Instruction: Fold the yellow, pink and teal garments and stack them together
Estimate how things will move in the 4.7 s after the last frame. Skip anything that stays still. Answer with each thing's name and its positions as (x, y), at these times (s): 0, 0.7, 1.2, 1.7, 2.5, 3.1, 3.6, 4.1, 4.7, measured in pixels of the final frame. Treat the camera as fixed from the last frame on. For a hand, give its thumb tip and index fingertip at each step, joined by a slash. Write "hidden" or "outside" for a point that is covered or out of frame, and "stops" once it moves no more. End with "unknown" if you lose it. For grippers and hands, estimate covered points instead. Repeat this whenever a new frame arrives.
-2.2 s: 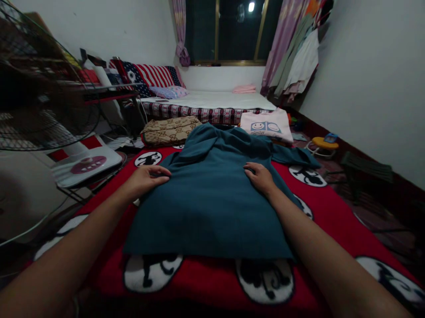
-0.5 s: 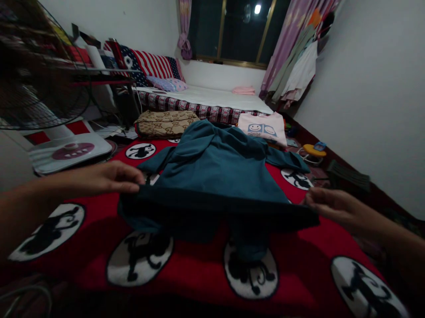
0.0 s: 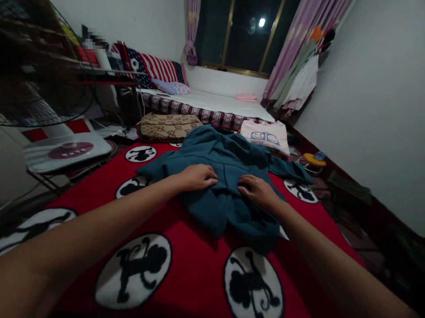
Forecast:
teal long-sleeved garment: (226, 177) (225, 178) (228, 173) (224, 165) (216, 179) (218, 178) (218, 187) stops
left hand: (216, 180)/(218, 178) (188, 229)/(224, 220) (206, 180)/(206, 180) (214, 142)/(209, 149) (204, 234)/(219, 243) (171, 185)/(175, 194) (150, 229)/(170, 214) (142, 213)/(158, 221) (180, 206)/(188, 216)
right hand: (240, 187)/(237, 184) (283, 235)/(246, 217) (248, 235)/(224, 232) (252, 173)/(238, 183) (250, 205)/(228, 191) (276, 205)/(267, 208) (290, 231)/(275, 215) (303, 230)/(277, 219) (264, 212)/(250, 204)

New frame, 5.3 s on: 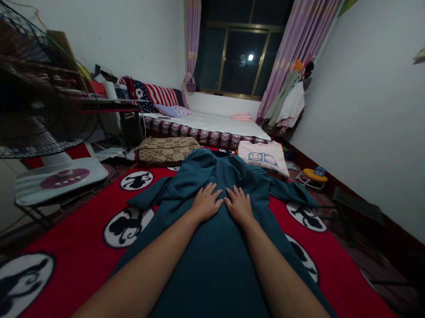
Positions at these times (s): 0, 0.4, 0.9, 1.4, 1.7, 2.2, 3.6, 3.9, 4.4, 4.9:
teal long-sleeved garment: (218, 216) (218, 216) (218, 216) (206, 218) (205, 217) (214, 210) stops
right hand: (226, 199)/(227, 189) (225, 199)/(227, 189) (227, 199)/(226, 192) (227, 199)/(225, 193) (227, 199)/(225, 194) (213, 205)/(215, 198) (217, 181)/(215, 172) (226, 172)/(226, 165) (212, 169)/(215, 164) (222, 194)/(222, 183)

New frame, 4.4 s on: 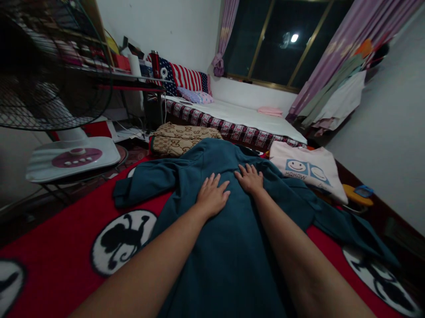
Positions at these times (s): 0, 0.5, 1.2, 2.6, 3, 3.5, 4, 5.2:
teal long-sleeved garment: (229, 221) (229, 221) (217, 240) (233, 308) (233, 308) (212, 266) (223, 282) (243, 242)
left hand: (229, 193)/(229, 182) (229, 192)/(228, 183) (177, 227)/(183, 217) (242, 232)/(242, 207) (231, 214)/(230, 196) (164, 173)/(157, 155) (178, 133)/(177, 134) (241, 194)/(248, 191)
right hand: (235, 173)/(239, 166) (247, 211)/(247, 195) (249, 213)/(249, 198) (261, 236)/(258, 214) (239, 219)/(239, 201) (234, 219)/(234, 204) (247, 222)/(240, 209) (261, 205)/(269, 196)

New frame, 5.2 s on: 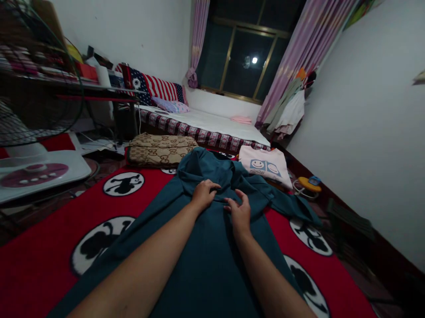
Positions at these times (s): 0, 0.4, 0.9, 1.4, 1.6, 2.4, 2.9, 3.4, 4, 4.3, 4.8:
teal long-sleeved garment: (216, 225) (214, 219) (219, 221) (217, 223) (217, 223) (212, 225) (213, 225) (206, 236) (201, 238) (225, 233) (227, 226)
left hand: (216, 191)/(221, 187) (218, 191)/(221, 189) (212, 184)/(216, 181) (212, 187)/(217, 185) (211, 187)/(217, 185) (211, 188)/(217, 187) (211, 188)/(217, 187) (196, 206)/(203, 199) (132, 271)/(142, 241) (209, 276)/(211, 246) (223, 216)/(223, 205)
right hand: (230, 196)/(237, 189) (232, 181)/(236, 179) (266, 180)/(266, 172) (238, 191)/(241, 179) (236, 188)/(233, 180) (214, 196)/(221, 181) (215, 197)/(221, 181) (211, 194)/(215, 183) (217, 181)/(212, 181) (235, 167)/(230, 167) (234, 185)/(229, 182)

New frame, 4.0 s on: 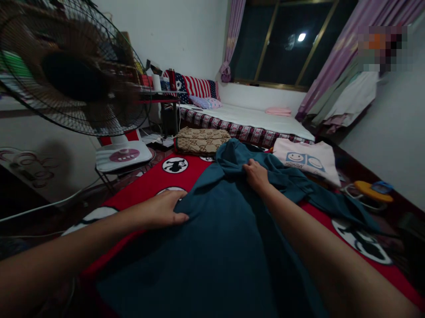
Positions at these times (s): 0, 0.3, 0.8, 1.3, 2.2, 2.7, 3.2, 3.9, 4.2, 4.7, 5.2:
teal long-sleeved garment: (234, 214) (256, 213) (258, 210) (260, 201) (260, 201) (256, 199) (259, 197) (261, 201) (262, 204) (260, 205) (259, 220)
left hand: (189, 218)/(192, 203) (244, 231)/(245, 214) (255, 198)/(256, 189) (252, 198)/(245, 182) (253, 198)/(251, 183) (252, 199)/(249, 178) (250, 196)/(241, 177) (250, 196)/(243, 181) (250, 196)/(243, 181) (250, 197)/(245, 182) (246, 193)/(242, 181)
right hand: (250, 170)/(244, 169) (269, 157)/(263, 158) (266, 175)/(262, 173) (238, 151)/(250, 142) (255, 143)/(256, 140) (242, 147)/(238, 144) (250, 167)/(248, 160) (251, 161)/(252, 164) (251, 161)/(253, 160) (249, 156)/(250, 153) (244, 173)/(240, 166)

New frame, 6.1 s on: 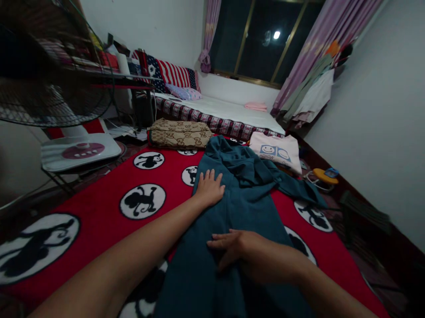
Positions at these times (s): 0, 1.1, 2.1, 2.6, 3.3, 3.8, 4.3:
teal long-sleeved garment: (236, 214) (231, 208) (236, 208) (236, 207) (237, 210) (233, 202) (233, 202)
left hand: (223, 186)/(221, 174) (223, 185)/(220, 174) (223, 185)/(221, 174) (208, 166)/(212, 165) (203, 167)/(205, 165) (221, 185)/(226, 184) (219, 181)/(224, 174)
right hand: (243, 264)/(213, 272) (231, 201)/(226, 202) (263, 164)/(266, 165) (284, 141)/(280, 140) (228, 257)/(224, 229) (231, 194)/(232, 192) (222, 168)/(224, 160)

